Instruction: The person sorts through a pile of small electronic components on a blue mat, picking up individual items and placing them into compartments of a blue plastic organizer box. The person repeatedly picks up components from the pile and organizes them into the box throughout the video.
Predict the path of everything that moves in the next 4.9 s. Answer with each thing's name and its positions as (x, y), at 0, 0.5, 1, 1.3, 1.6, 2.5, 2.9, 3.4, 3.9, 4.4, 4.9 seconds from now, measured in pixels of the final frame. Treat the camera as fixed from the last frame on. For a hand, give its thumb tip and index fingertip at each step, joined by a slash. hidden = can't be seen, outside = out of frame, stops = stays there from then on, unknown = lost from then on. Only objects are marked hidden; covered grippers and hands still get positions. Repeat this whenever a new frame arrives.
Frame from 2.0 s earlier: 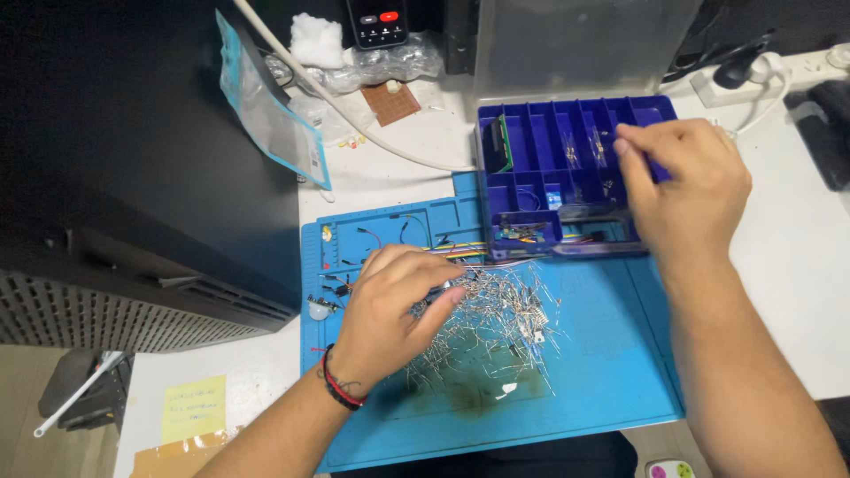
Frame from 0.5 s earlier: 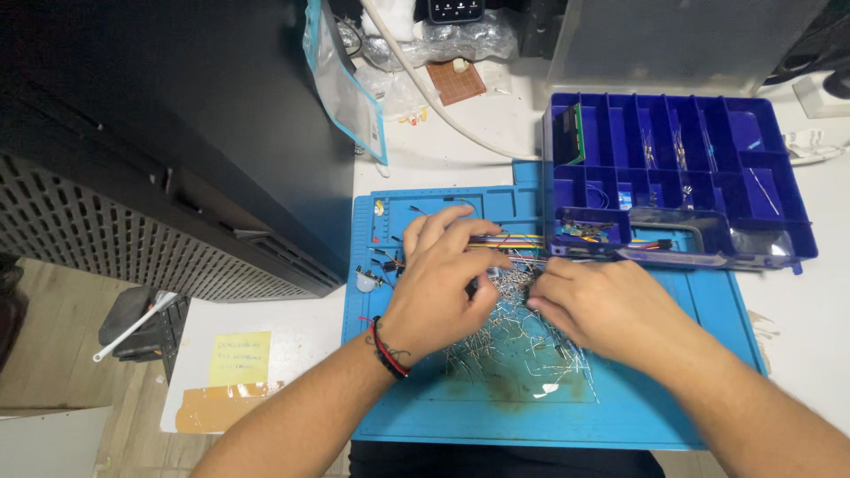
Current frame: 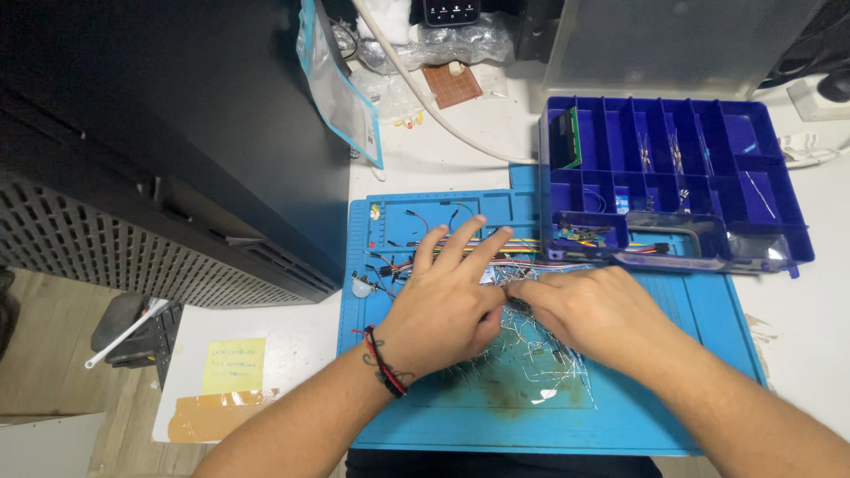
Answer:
small metal ring piece: hidden hidden hidden hidden hidden hidden hidden (516, 280) (513, 280) (517, 275) (643, 175)
left hand: (493, 306)/(488, 304) (497, 305)/(495, 293) (500, 308)/(499, 293) (500, 308)/(499, 296) (505, 305)/(500, 295) (499, 288)/(493, 295) (498, 272)/(500, 271) (503, 268)/(511, 247) (509, 273)/(503, 249) (507, 275)/(501, 252) (509, 275)/(507, 255)
right hand: (534, 303)/(532, 304) (534, 300)/(538, 303) (534, 302)/(533, 298) (537, 304)/(532, 294) (537, 294)/(540, 289) (533, 324)/(537, 317) (529, 293)/(529, 291) (530, 290)/(527, 267) (524, 289)/(534, 271) (525, 275)/(523, 270) (666, 180)/(662, 179)

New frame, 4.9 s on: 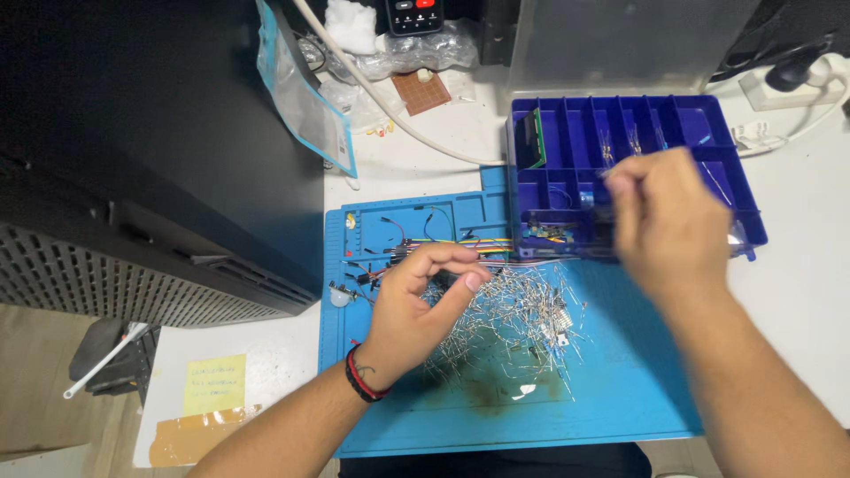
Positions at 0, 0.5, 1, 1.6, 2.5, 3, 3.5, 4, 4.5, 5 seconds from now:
small metal ring piece: (602, 173) (704, 132) hidden hidden hidden hidden hidden hidden hidden hidden
left hand: (478, 277)/(475, 258) (485, 287)/(489, 270) (461, 278)/(480, 265) (540, 411)/(533, 360) (517, 374)/(495, 337) (518, 377)/(511, 324) (521, 394)/(518, 327) (522, 393)/(512, 331) (521, 393)/(512, 333) (519, 385)/(507, 326)
right hand: (623, 177)/(620, 175) (717, 133)/(723, 135) (681, 137)/(687, 115) (568, 255)/(572, 252) (571, 306)/(559, 292) (554, 308)/(560, 301) (551, 297)/(541, 282) (554, 298)/(542, 279) (555, 302)/(550, 278) (553, 306)/(553, 292)

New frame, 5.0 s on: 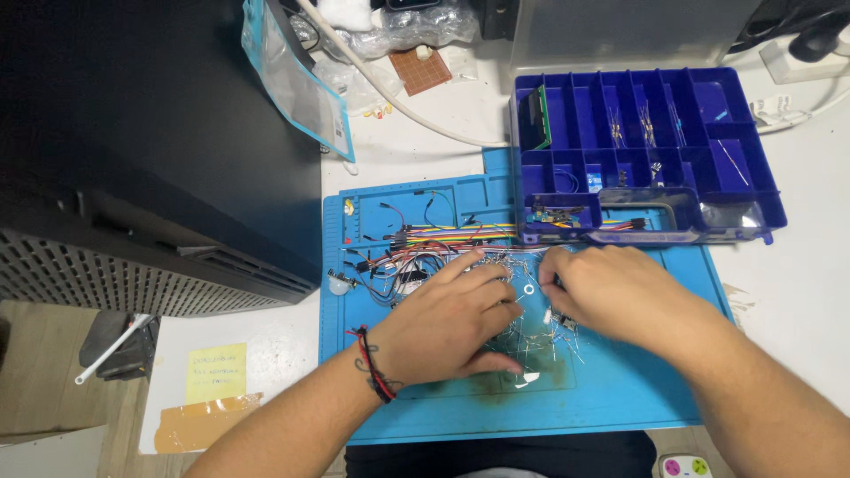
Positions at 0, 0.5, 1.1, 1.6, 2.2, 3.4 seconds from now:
small silver washer: (529, 288) (529, 288) hidden hidden (511, 275) (491, 269)
left hand: (520, 374)/(508, 314) (516, 369)/(504, 318) (520, 370)/(513, 315) (528, 318)/(508, 306) (504, 280)/(500, 274) (492, 272)/(492, 268)
right hand: (556, 293)/(556, 278) (552, 302)/(568, 297) (543, 296)/(532, 288) (541, 290)/(535, 282) (525, 270)/(525, 273) (512, 264)/(509, 245)

